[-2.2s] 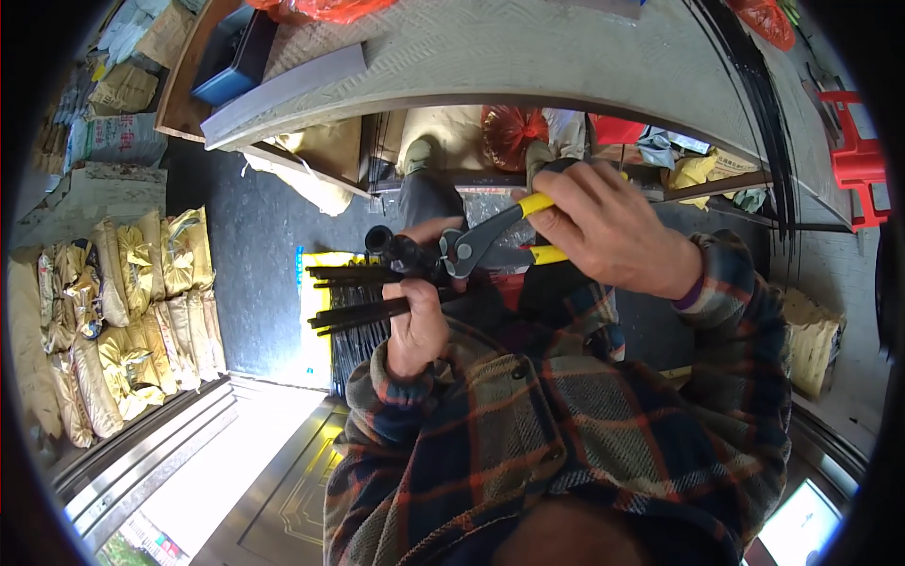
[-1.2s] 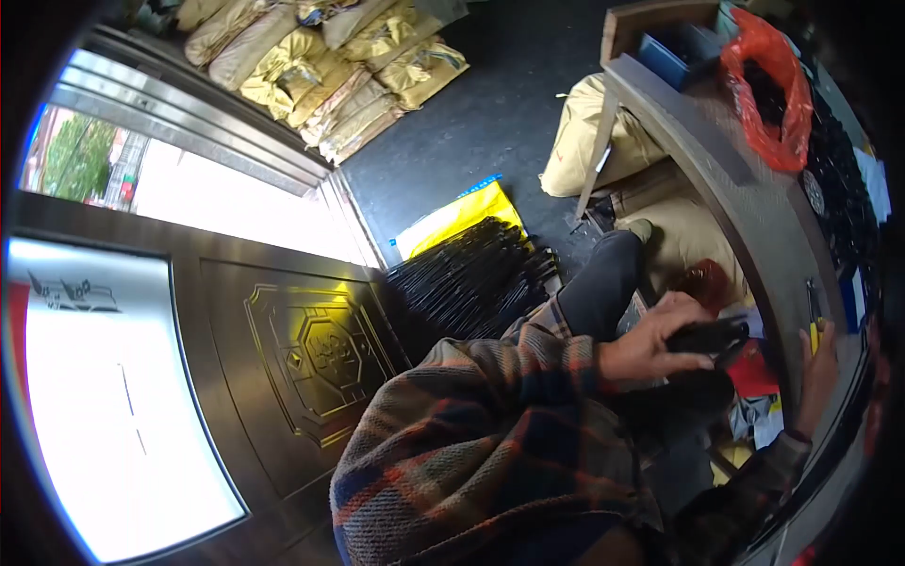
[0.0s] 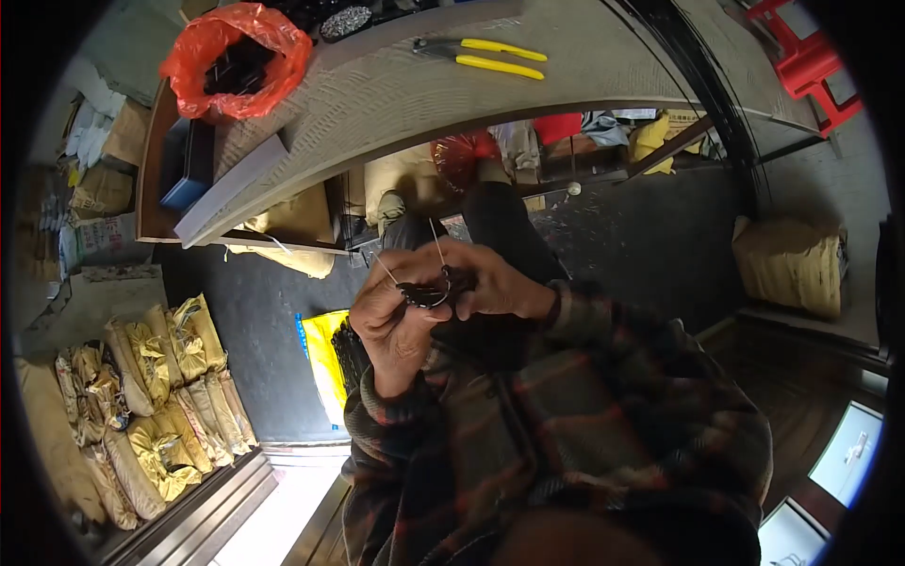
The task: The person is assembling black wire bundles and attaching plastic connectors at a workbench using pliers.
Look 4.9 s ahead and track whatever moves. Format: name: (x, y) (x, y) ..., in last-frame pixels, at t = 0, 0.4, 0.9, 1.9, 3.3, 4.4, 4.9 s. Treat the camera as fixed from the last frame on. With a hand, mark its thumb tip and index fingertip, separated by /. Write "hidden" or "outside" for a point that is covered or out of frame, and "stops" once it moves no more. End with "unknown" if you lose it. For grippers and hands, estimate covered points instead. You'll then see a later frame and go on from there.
wired black rib bundle with connector: (428, 294) (443, 265) (372, 228) (330, 280) (401, 166) (391, 191) (378, 222)
black plastic ring cap: hidden hidden hidden hidden (378, 130) (365, 158) (350, 199)
left hand: (449, 299)/(437, 266) (427, 281)/(424, 255) (373, 242)/(367, 220) (344, 281)/(335, 258) (419, 174)/(387, 146) (384, 187)/(351, 156) (340, 218)/(332, 189)
right hand: (445, 319)/(419, 282) (459, 242)/(426, 225) (393, 243)/(393, 220) (183, 146)/(176, 137) (400, 135)/(394, 122) (393, 161)/(375, 145) (390, 218)/(378, 193)

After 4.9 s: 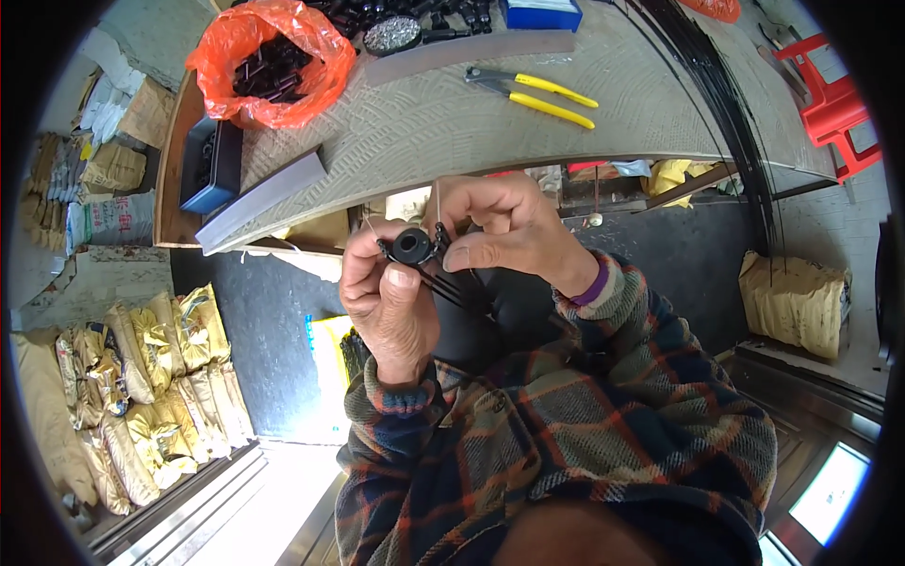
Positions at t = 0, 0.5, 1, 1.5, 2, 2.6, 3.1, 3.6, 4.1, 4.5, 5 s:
yellow-handled pliers: (527, 93) (527, 93) (527, 93) (527, 93) (527, 93) (527, 93) (527, 93) (511, 84) (454, 278) (463, 307) (499, 327)
wired black rib bundle with connector: (441, 276) (412, 314) (400, 349) (402, 328) (407, 304) (411, 350) (438, 348) (414, 337) (403, 328) (411, 338) (439, 363)
black plastic ring cap: (412, 246) (394, 302) (393, 347) (396, 323) (393, 301) (395, 358) (423, 351) (405, 332) (393, 325) (404, 336) (430, 364)
left hand: (403, 272)/(391, 231) (380, 332)/(379, 286) (381, 366)/(387, 333) (393, 342)/(391, 320) (404, 323)/(383, 290) (425, 362)/(398, 326) (467, 367)/(449, 332) (392, 354)/(437, 310) (426, 337)/(415, 310) (403, 357)/(419, 295) (486, 386)/(448, 324)
right hand: (452, 270)/(440, 240) (416, 334)/(437, 289) (429, 370)/(418, 336) (414, 332)/(413, 291) (407, 316)/(397, 272) (435, 338)/(426, 324) (452, 340)/(429, 328) (529, 98)/(546, 83) (486, 218)/(455, 216) (514, 284)/(522, 266) (553, 324)/(530, 291)

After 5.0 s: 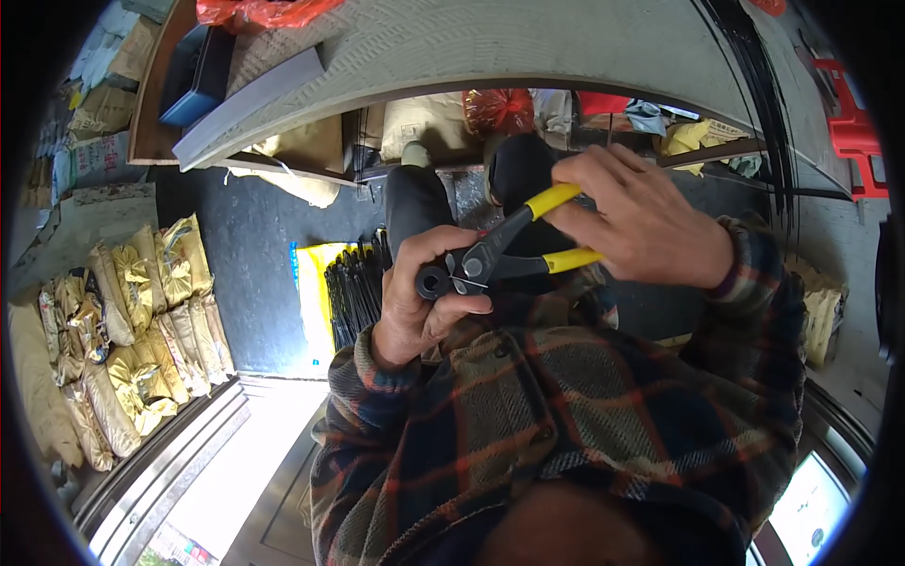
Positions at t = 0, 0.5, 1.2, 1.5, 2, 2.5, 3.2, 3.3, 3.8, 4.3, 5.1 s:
yellow-handled pliers: (520, 243) (550, 278) (518, 219) (490, 209) outside outside outside outside (495, 89) (594, 151) (474, 182)
wired black rib bundle with connector: (441, 283) (463, 293) (447, 263) (420, 241) (420, 224) (398, 201) (377, 214) (381, 200) (438, 242) (461, 257) (424, 261)
black plastic ring cap: (431, 283) (451, 294) (440, 264) (411, 242) (402, 219) (384, 200) (364, 211) (368, 197) (430, 241) (453, 256) (419, 259)
left hand: (495, 316)/(457, 236) (496, 361)/(499, 260) (506, 293)/(470, 217) (401, 255)/(428, 199) (397, 238)/(419, 185) (374, 211)/(410, 172) (334, 229)/(397, 174) (333, 209)/(398, 147) (418, 265)/(457, 185) (430, 285)/(487, 221) (410, 290)/(447, 221)
right hand: (575, 254)/(556, 210) (614, 324)/(556, 258) (568, 227)/(547, 188) (548, 219)/(521, 191) outside outside outside (424, 12)/(426, 17) (463, 208)/(462, 166) (507, 261)/(504, 229) (442, 262)/(453, 232)

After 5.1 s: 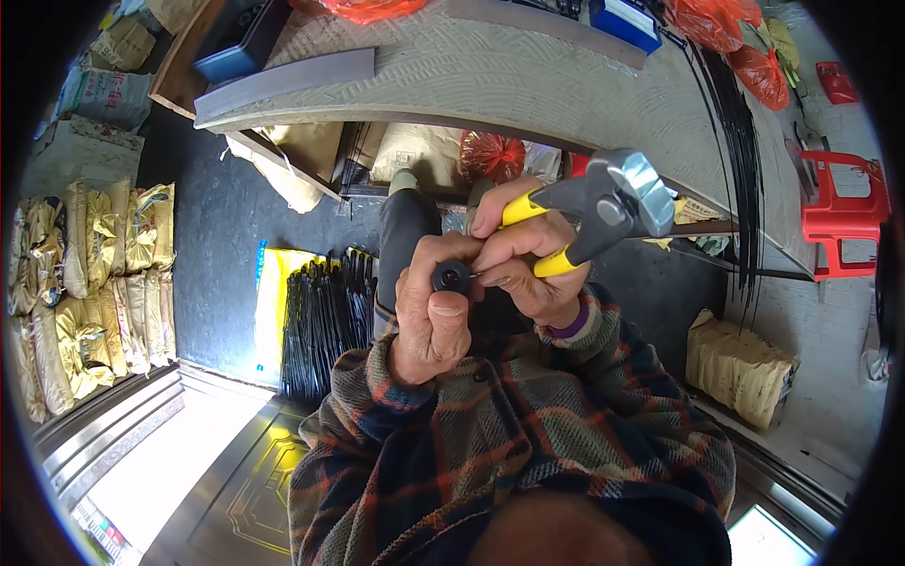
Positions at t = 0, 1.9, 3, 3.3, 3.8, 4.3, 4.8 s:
yellow-handled pliers: (573, 219) outside (549, 169) (554, 179) (554, 201) (491, 261) (486, 240)
wired black rib bundle with connector: (455, 280) (393, 238) (447, 272) (450, 278) (434, 280) (407, 275) (405, 271)
black plastic ring cap: (451, 277) (379, 234) (441, 268) (442, 275) (427, 277) (394, 272) (391, 271)
left hand: (450, 303)/(474, 249) (357, 245)/(407, 222) (415, 288)/(466, 239) (417, 298)/(464, 242) (427, 303)/(449, 250) (383, 298)/(418, 243) (376, 296)/(410, 237)
right hand: (470, 285)/(484, 260) outside (476, 271)/(472, 250) (469, 280)/(475, 252) (448, 279)/(457, 259) (536, 247)/(533, 235) (538, 215)/(515, 182)

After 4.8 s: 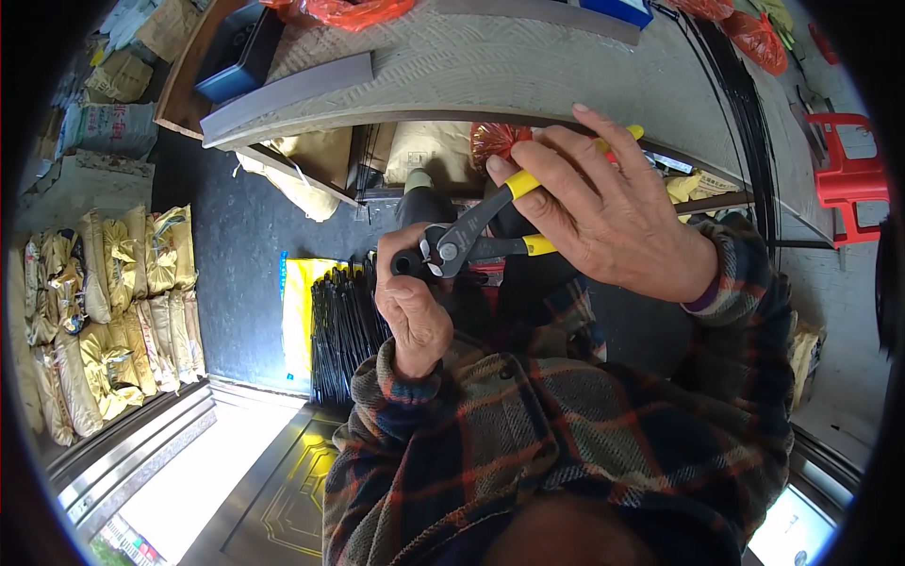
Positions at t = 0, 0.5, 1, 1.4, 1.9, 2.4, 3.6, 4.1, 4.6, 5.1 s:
yellow-handled pliers: (498, 226) (495, 243) (545, 248) (534, 122) (610, 71) stops
wired black rib bundle with connector: (420, 263) (428, 262) (450, 270) (347, 289) (264, 311) hidden hidden hidden hidden hidden
black plastic ring cap: (406, 265) (415, 262) (435, 266) (227, 308) (250, 298) hidden hidden hidden hidden hidden
bunch of loose black ribs: hidden hidden hidden hidden hidden (743, 114) (806, 63) (729, 24) (597, 34) (612, 29)
left hand: (391, 288)/(423, 231) (407, 278)/(433, 213) (422, 289)/(462, 244) (208, 318)/(231, 248) (257, 304)/(249, 287) (406, 254)/(393, 239) (489, 275)/(487, 262) (728, 67)/(715, 56) outside outside
right hand: (546, 196)/(519, 166) (552, 244)/(545, 221) (591, 269)/(580, 254) (549, 148)/(547, 116) (644, 91)/(654, 63) (720, 132)/(731, 134) unknown

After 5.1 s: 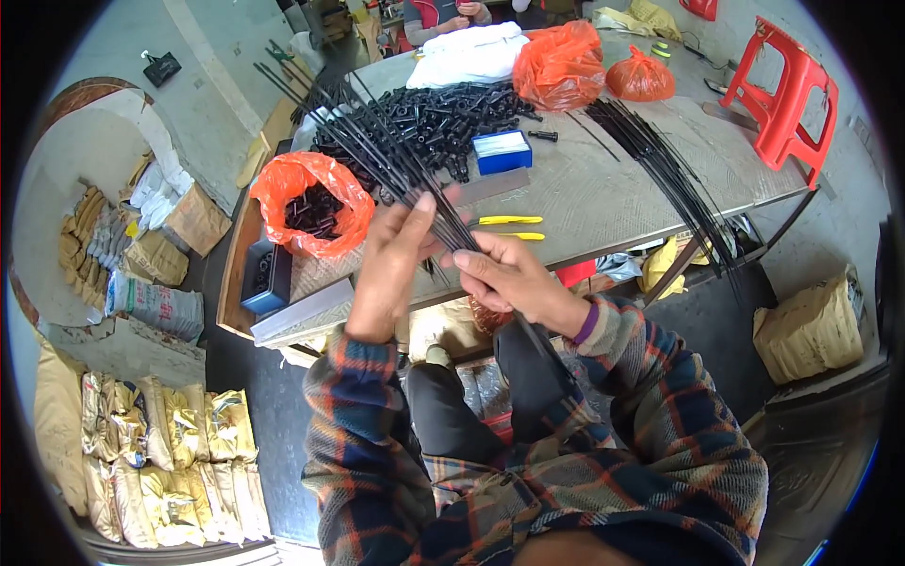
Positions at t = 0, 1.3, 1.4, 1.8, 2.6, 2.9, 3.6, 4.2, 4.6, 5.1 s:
bunch of loose black ribs: (445, 226) (442, 292) (441, 295) (443, 282) (448, 274) (451, 273) (452, 279) (451, 285) stops
thin silver tie wire: hidden hidden hidden hidden hidden hidden (471, 135) (441, 183) stops
left hand: (432, 207)/(440, 191) (402, 310)/(400, 236) (426, 349)/(424, 271) (464, 300)/(450, 247) (458, 297)/(456, 254) (451, 296)/(461, 250) (443, 282)/(453, 243) (442, 283)/(452, 247) (441, 284)/(449, 247) (448, 288)/(453, 247)
right hand: (463, 255)/(446, 262) (457, 344)/(449, 350) (453, 350)/(445, 359) (479, 324)/(475, 308) (420, 171)/(436, 173) (428, 121)/(428, 145) (484, 136)/(484, 134) (459, 185)/(455, 185) stops

